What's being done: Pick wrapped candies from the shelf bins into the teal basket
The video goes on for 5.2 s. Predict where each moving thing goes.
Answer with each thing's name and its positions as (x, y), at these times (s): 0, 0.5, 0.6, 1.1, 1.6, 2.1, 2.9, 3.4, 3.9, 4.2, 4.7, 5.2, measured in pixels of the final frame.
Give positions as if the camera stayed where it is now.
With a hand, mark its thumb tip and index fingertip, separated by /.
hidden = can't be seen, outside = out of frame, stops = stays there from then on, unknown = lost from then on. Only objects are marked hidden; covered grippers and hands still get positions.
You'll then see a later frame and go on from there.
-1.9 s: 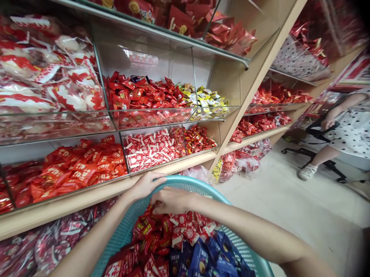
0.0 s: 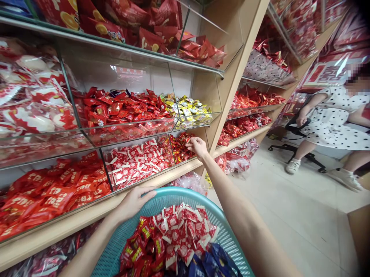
right hand: (191, 138)/(191, 140) (202, 139)/(201, 141) (202, 139)/(201, 141) (205, 143)/(204, 143) (190, 143)/(183, 137) (181, 150)/(176, 148) (179, 145)/(182, 148) (175, 149)/(178, 152) (175, 157)/(176, 157) (176, 158)/(177, 158) (174, 152)/(177, 153) (181, 144)/(183, 146)

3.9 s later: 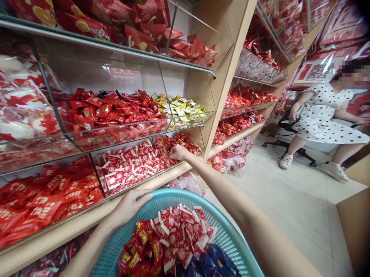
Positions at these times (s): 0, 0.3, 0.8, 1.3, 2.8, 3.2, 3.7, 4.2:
teal plastic basket: (173, 242) (173, 244) (174, 244) (174, 244) (171, 255) (174, 251) (175, 245) (176, 237)
left hand: (154, 196)/(159, 194) (154, 196)/(160, 195) (153, 196)/(159, 194) (153, 196)/(159, 195) (152, 196)/(156, 199) (155, 196)/(160, 199) (164, 192)/(163, 194) (179, 187)/(171, 193)
right hand: (170, 158)/(172, 158) (171, 159)/(173, 159) (169, 154)/(172, 154) (176, 146)/(178, 147) (182, 208)/(175, 201) (232, 223)/(221, 210) (239, 225)/(228, 214) (236, 219)/(225, 215)

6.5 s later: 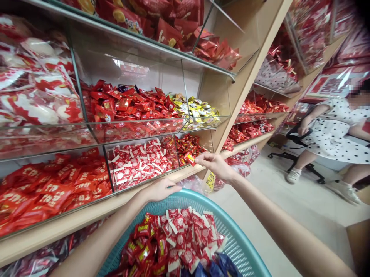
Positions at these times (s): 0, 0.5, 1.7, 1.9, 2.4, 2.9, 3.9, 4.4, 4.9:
teal plastic basket: (180, 243) (177, 250) (178, 241) (178, 240) (178, 240) (179, 239) (180, 242) (179, 246) (179, 251)
red and yellow wrapped candy: (190, 158) (151, 231) hidden hidden hidden hidden hidden hidden hidden
red and yellow wrapped candy: hidden hidden hidden hidden hidden hidden (192, 163) (180, 190) hidden
right hand: (195, 161)/(195, 165) (156, 229)/(156, 232) (183, 157)/(180, 155) (185, 158)/(181, 155) (181, 158)/(180, 156) (180, 160)/(184, 159) (192, 162)/(189, 158) (180, 200)/(181, 186) (145, 256)/(139, 238)

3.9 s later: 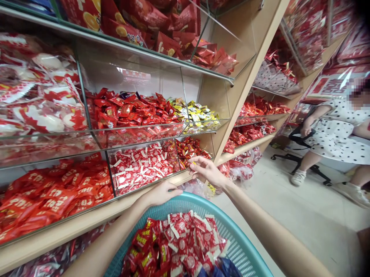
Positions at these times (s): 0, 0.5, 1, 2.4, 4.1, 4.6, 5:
teal plastic basket: (182, 247) (181, 252) (181, 256) (176, 246) (181, 247) (186, 247) (185, 247)
red and yellow wrapped candy: (193, 166) (181, 194) hidden hidden hidden hidden hidden
right hand: (193, 166)/(190, 162) (181, 204)/(182, 190) (147, 261)/(140, 242) (175, 151)/(175, 151) (179, 142)/(178, 141) (182, 147)/(181, 151) (187, 144)/(183, 149)

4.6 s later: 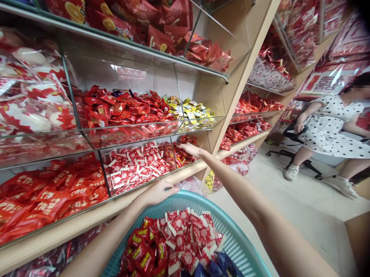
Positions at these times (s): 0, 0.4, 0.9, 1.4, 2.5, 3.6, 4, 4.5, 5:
right hand: (178, 145)/(178, 150) (183, 142)/(180, 147) (181, 139)/(181, 143) (188, 150)/(186, 151) (196, 148)/(195, 149) (178, 145)/(179, 144) (183, 139)/(181, 140) (181, 139)/(181, 141) (178, 136)/(178, 135)

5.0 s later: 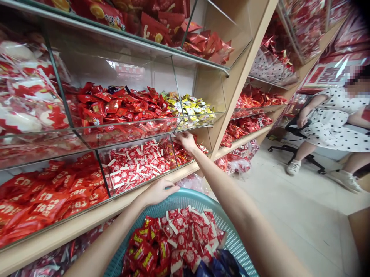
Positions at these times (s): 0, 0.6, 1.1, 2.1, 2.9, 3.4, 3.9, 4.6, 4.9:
teal plastic basket: (178, 242) (181, 243) (183, 243) (184, 243) (184, 244) (182, 251) stops
red and yellow wrapped candy: hidden hidden hidden hidden (185, 156) (174, 193) (158, 228) hidden hidden
right hand: (178, 134)/(178, 133) (175, 159)/(175, 160) (183, 147)/(184, 149) unknown

